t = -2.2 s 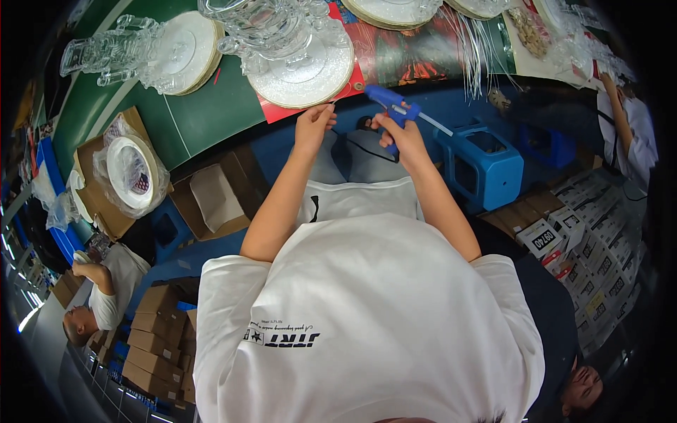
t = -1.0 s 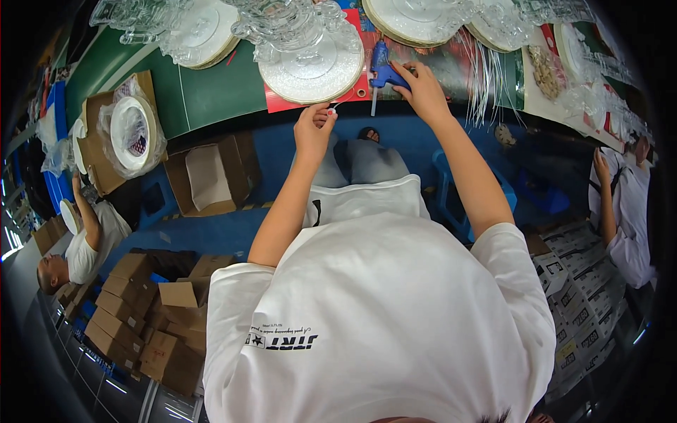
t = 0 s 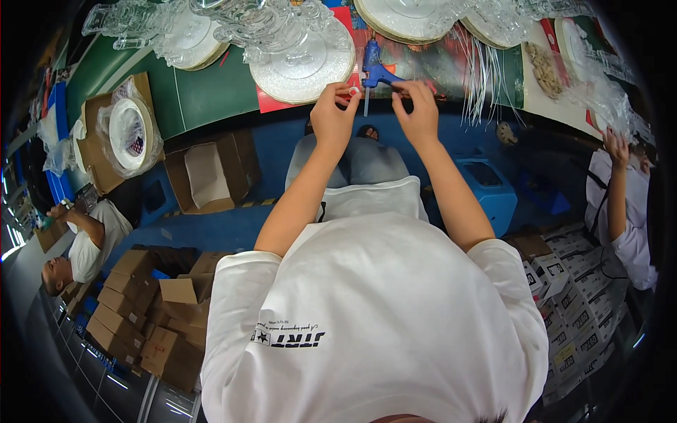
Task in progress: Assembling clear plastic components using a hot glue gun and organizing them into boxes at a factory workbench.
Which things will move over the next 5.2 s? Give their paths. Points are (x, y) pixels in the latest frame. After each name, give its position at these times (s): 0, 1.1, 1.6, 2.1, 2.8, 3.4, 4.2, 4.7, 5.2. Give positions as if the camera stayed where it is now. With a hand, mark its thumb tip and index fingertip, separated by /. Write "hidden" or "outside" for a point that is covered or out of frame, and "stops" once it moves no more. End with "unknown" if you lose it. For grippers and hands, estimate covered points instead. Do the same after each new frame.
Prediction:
left hand: (358, 95)/(345, 87) (345, 97)/(349, 85) (343, 95)/(348, 86) (332, 103)/(346, 87) (333, 105)/(345, 88) (333, 104)/(344, 89) (327, 103)/(341, 87) (308, 116)/(323, 95) (327, 107)/(350, 89)
right hand: (393, 95)/(397, 80) (353, 104)/(353, 95) (357, 99)/(365, 90) (356, 95)/(363, 90) (356, 95)/(364, 90) (354, 97)/(362, 91) (352, 95)/(360, 91) (351, 96)/(358, 92) (345, 95)/(352, 89)

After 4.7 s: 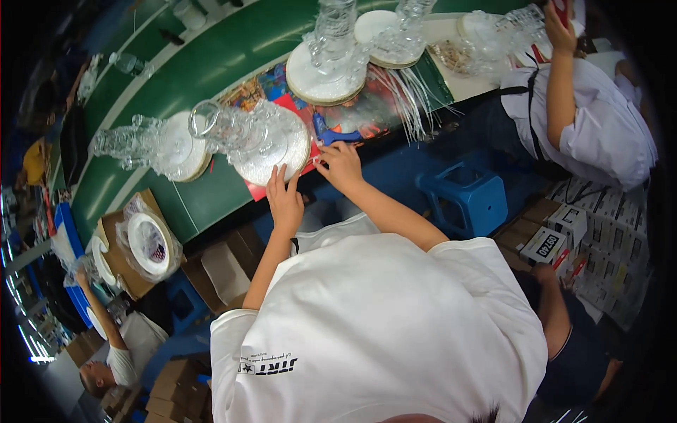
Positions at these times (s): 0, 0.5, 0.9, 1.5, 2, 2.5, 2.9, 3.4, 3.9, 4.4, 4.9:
left hand: (293, 193)/(298, 172) (305, 180)/(316, 159) (300, 175)/(311, 155) (296, 172)/(310, 150) (287, 178)/(298, 159) (280, 179)/(286, 161) (277, 183)/(283, 166) (278, 186)/(284, 170) (281, 186)/(285, 170) stops
right hand: (319, 165)/(323, 159) (315, 165)/(318, 159) (309, 162)/(311, 156) stops

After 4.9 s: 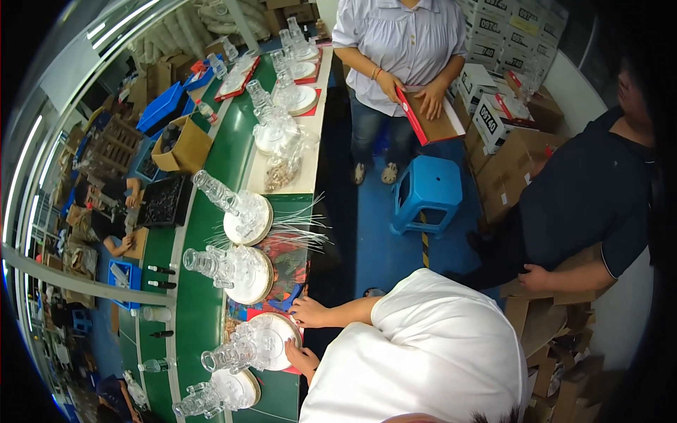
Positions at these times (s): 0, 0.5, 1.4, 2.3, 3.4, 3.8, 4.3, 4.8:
left hand: (301, 351)/(292, 340) (299, 349)/(290, 338) (297, 335)/(293, 319) (297, 339)/(291, 326) (296, 342)/(287, 333) stops

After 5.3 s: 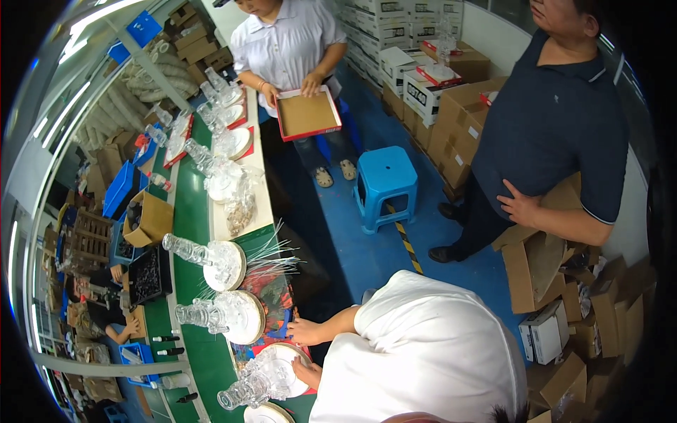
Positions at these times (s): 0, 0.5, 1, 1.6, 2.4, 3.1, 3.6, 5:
left hand: (311, 365)/(301, 358) (312, 367)/(300, 359) (313, 367)/(304, 358) (313, 366)/(305, 358) (313, 366)/(306, 358) (312, 365)/(300, 356) (312, 365)/(301, 358) (291, 378)/(203, 401)

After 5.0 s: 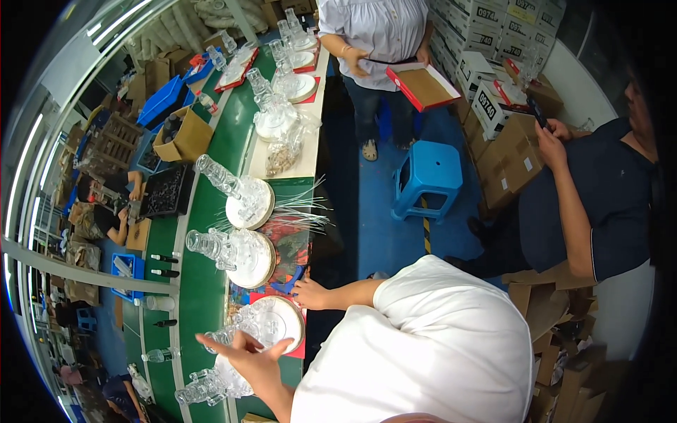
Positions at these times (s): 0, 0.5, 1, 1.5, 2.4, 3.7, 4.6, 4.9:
left hand: (295, 343)/(194, 345) (258, 366)/(276, 362) (244, 373)/(281, 377) (245, 374)/(283, 378) (318, 338)/(316, 340) (320, 335)/(315, 332) (323, 338)/(319, 335) (325, 341)/(319, 339)

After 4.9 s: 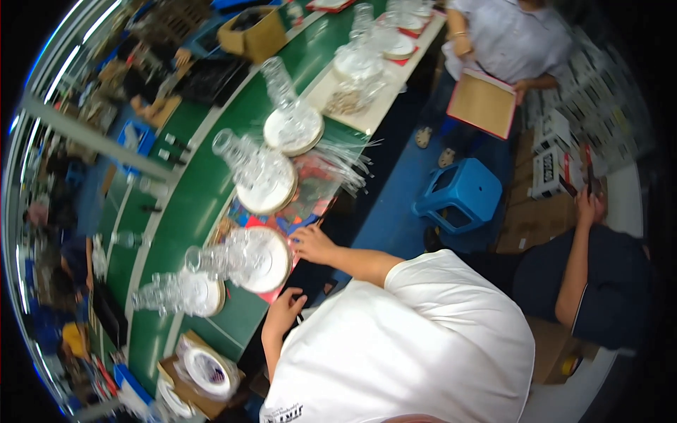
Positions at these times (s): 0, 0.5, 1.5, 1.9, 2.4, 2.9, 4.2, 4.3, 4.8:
shallow red cardboard box tray: (482, 104) (482, 104) (482, 104) (482, 104) (482, 104) (482, 104) (512, 181) (501, 198) (357, 281)
left hand: (304, 300)/(299, 294) (307, 305)/(301, 299) (292, 303)/(287, 296) (271, 304)/(266, 299) (269, 312)/(265, 308) (290, 304)/(287, 297) (340, 292)/(336, 283) (333, 306)/(329, 296) (279, 361)/(284, 333)
right hand: (298, 255)/(296, 249) (301, 253)/(299, 247) (301, 252)/(301, 245) (323, 247)/(321, 231) (283, 268)/(285, 266) (386, 187)/(389, 188) (499, 203)/(496, 199) (488, 221)/(485, 214) (388, 269)/(382, 265)

